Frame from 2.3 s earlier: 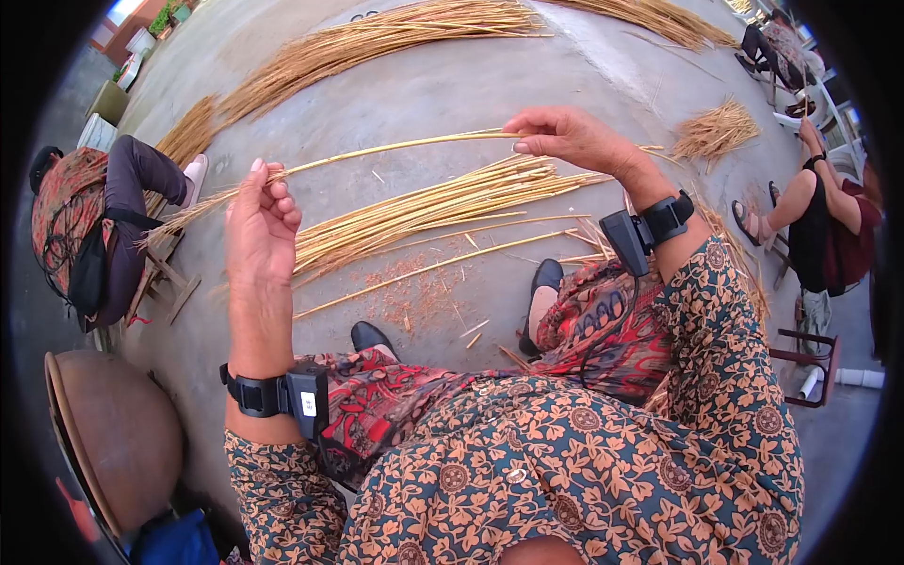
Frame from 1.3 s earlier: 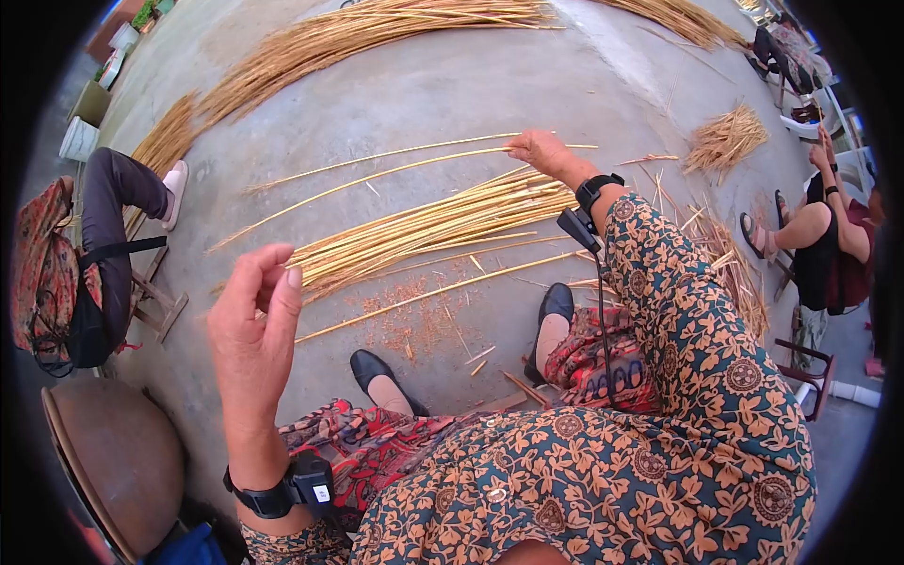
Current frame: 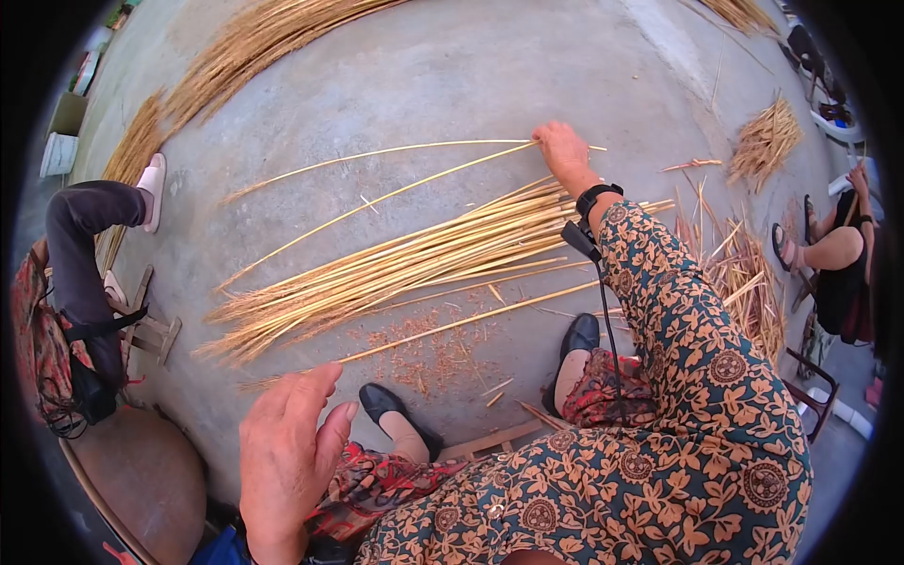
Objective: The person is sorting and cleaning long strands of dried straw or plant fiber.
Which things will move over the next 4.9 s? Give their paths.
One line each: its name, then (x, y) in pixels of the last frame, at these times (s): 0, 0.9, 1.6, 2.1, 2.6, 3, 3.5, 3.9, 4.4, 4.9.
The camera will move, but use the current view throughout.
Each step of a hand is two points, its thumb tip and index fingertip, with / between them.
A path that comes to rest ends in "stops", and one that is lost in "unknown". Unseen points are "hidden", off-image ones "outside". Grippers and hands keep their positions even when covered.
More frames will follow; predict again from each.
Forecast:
long curved straw stalk: (370, 203) (366, 184) stops
thin straw stalk with small tuft: (395, 148) (395, 148) (405, 147) (201, 456) (205, 480) (251, 475) (204, 250) (262, 296) (262, 222) (413, 127)
left hand: (348, 412)/(333, 374) (350, 437)/(336, 398) (364, 454)/(347, 421) (351, 400)/(345, 337) (280, 535)/(327, 492) outside/(408, 511) (169, 347)/(198, 343) (300, 330)/(336, 333) (473, 489)/(489, 447) (492, 557)/(493, 530)
right hand: (543, 142)/(538, 137) (532, 152)/(533, 149) (548, 148)/(551, 144) (718, 254)/(696, 245) (656, 354)/(632, 327) (640, 256)/(635, 224) (749, 493)/(714, 483) (670, 333)/(671, 263) (511, 178)/(502, 175) (494, 185)/(497, 175)

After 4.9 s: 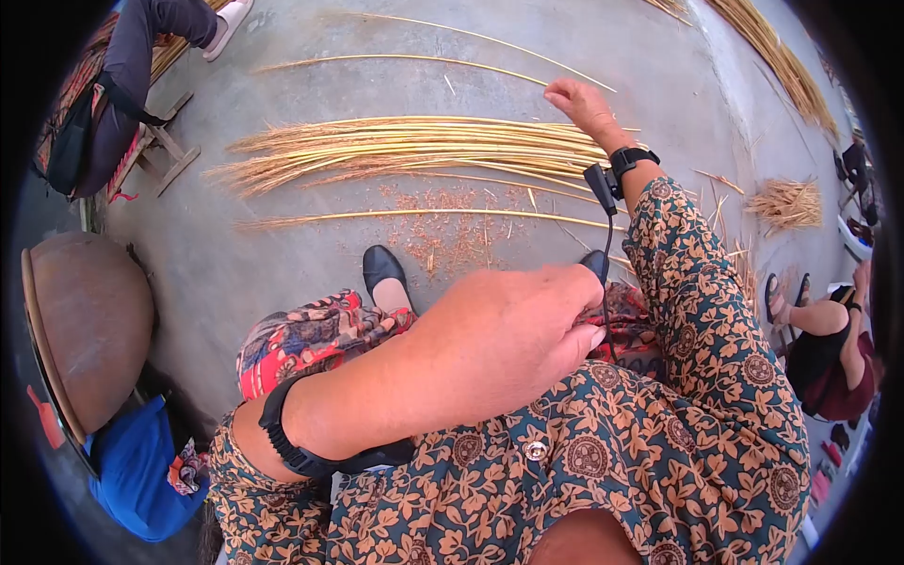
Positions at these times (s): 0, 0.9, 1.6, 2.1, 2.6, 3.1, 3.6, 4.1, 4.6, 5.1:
long straw stalk with feathery seed head: (431, 212) (573, 220) (466, 248) (525, 191) (491, 255) (500, 269) (471, 466) (338, 451) (356, 231) (399, 241)
left hand: (589, 341)/(586, 308) (555, 235)/(554, 210) (498, 126)/(475, 118) (434, 118)/(418, 116) (586, 131)/(577, 117) (598, 143)/(587, 130) (605, 210)/(598, 198) (620, 219)/(632, 213) (578, 193)/(554, 180) (321, 95)/(327, 94)
right hand: (548, 97)/(549, 92) (547, 175)/(544, 162) (648, 129)/(647, 111) (686, 137)/(682, 121) (598, 132)/(602, 118) (615, 144)/(601, 143) (690, 159)/(699, 149) (492, 228)/(472, 193) (633, 139)/(620, 129) (678, 163)/(669, 148)

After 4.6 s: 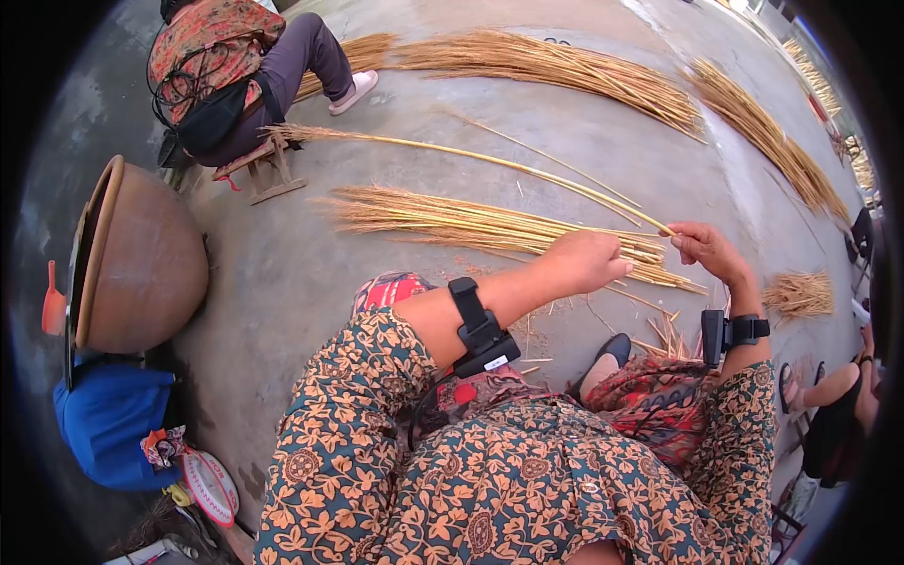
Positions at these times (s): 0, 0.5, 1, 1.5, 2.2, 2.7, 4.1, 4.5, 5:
long straw stalk with feathery seed head: (487, 161) (507, 161) (657, 229) (692, 226) (687, 235) (684, 241) (685, 246) stops
left hand: (625, 273)/(607, 263) (459, 134)/(461, 138) (649, 228)/(657, 224) (596, 187)/(588, 179) (589, 192)/(593, 191) (586, 195)/(590, 197) (584, 220)/(585, 222) (569, 193)/(561, 193) (589, 222)/(592, 225)
right hand: (672, 240)/(662, 235) (709, 270)/(702, 261) (619, 214)/(612, 193) (652, 205)/(647, 197) (630, 202)/(625, 207) (622, 211)/(621, 209) (617, 221)/(615, 233) (633, 215)/(630, 227) (625, 222)/(626, 233)

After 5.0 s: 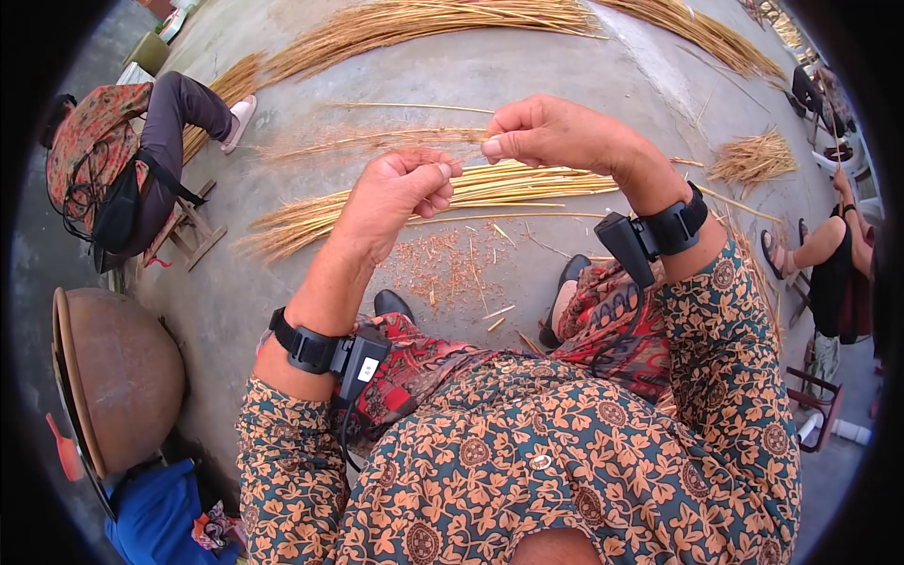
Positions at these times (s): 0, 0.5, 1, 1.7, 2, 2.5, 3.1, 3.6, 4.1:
long straw stalk with feathery seed head: (579, 147) (584, 142) (587, 142) (590, 132) (579, 116) (573, 116) (570, 128) (577, 144) (576, 142)
left hand: (446, 169)/(456, 169) (441, 177)/(446, 149) (446, 171)/(451, 152) (456, 211)/(442, 228) (414, 145)/(412, 133) (429, 165)/(434, 147) (423, 160)/(420, 155) (393, 133)/(386, 120) (436, 156)/(437, 148)
right hand: (483, 152)/(495, 162) (500, 144)/(508, 156) (498, 147)/(506, 157) (508, 142)/(509, 134) (498, 145)/(492, 132) (488, 149)/(487, 139) (477, 158)/(477, 150) (489, 154)/(500, 155) (486, 153)/(501, 159)

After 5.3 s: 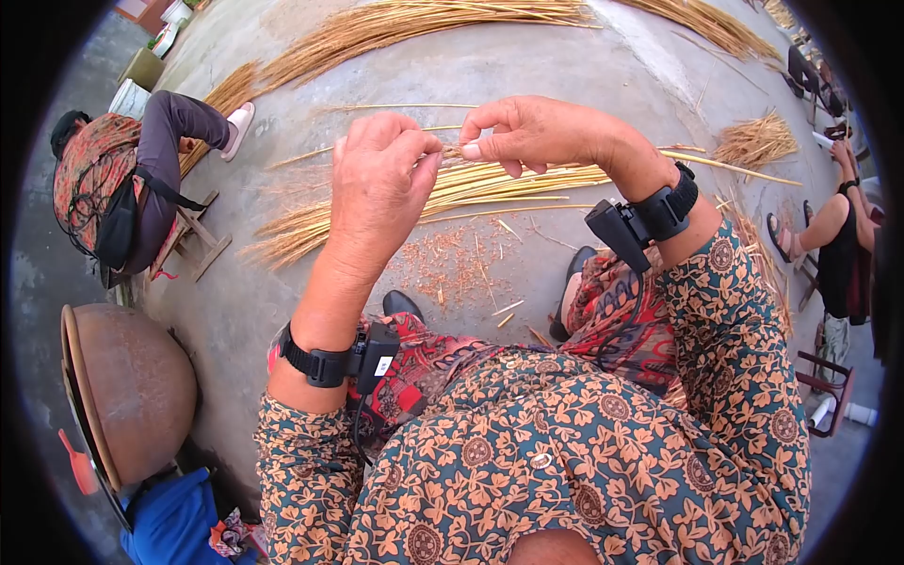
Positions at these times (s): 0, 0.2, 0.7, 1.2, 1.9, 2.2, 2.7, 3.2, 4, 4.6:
long straw stalk with feathery seed head: (565, 143) (554, 141) (550, 139) (549, 138) (542, 137) (541, 137) (541, 130) (533, 124) (559, 123) (540, 123)
left hand: (432, 160)/(433, 151) (434, 158)/(436, 147) (437, 156)/(435, 145) (436, 146)/(431, 132) (439, 149)/(433, 138) (438, 144)/(434, 135) (435, 144)/(425, 133) (417, 133)/(412, 131) (418, 150)/(414, 147) (414, 132)/(405, 115)
right hand: (468, 153)/(474, 158) (461, 146)/(473, 157) (459, 141)/(466, 152) (459, 140)/(463, 144) (452, 138)/(454, 141) (451, 134)/(452, 137) (448, 127)/(446, 127) (439, 122)/(439, 113) (464, 108)/(460, 106) (442, 124)/(441, 121)

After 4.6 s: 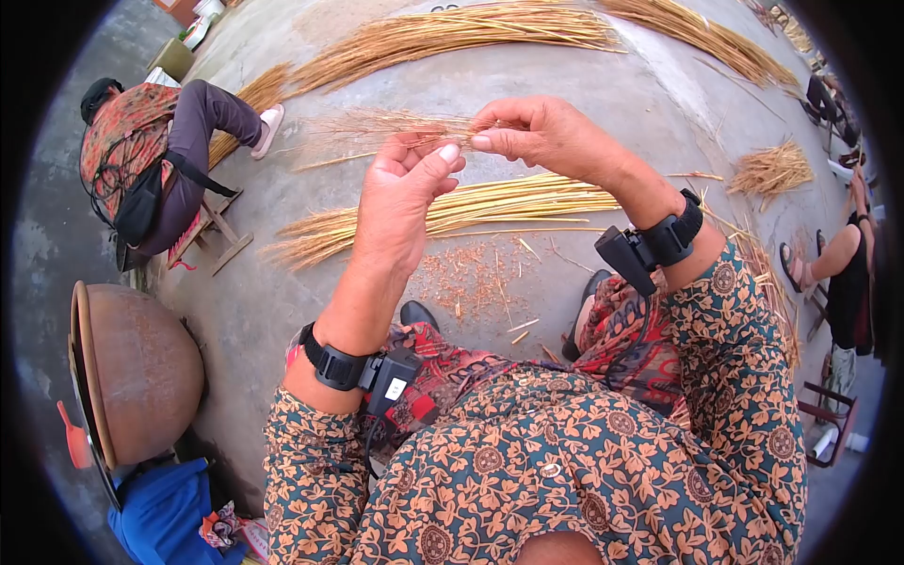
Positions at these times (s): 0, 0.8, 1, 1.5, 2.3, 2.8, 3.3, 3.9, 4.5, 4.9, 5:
long straw stalk with feathery seed head: (565, 147) (570, 135) (571, 136) (588, 124) (587, 118) (583, 118) (589, 116) (604, 136) (579, 152) (577, 163) (576, 161)
left hand: (450, 148)/(441, 131) (426, 158)/(427, 157) (426, 157)/(426, 157) (400, 167)/(400, 182) (414, 176)/(416, 159) (394, 169)/(392, 167) (423, 172)/(420, 159) (376, 146)/(373, 148) (463, 164)/(459, 150) (431, 137)/(436, 137) (428, 135)/(434, 138)
right hand: (476, 142)/(474, 139) (493, 138)/(495, 125) (492, 141)/(495, 127) (506, 131)/(509, 119) (522, 144)/(517, 141) (514, 153)/(510, 148) (518, 150)/(517, 145) (512, 153)/(517, 139) (497, 143)/(499, 148) (487, 159)/(488, 165) (478, 166)/(480, 160)

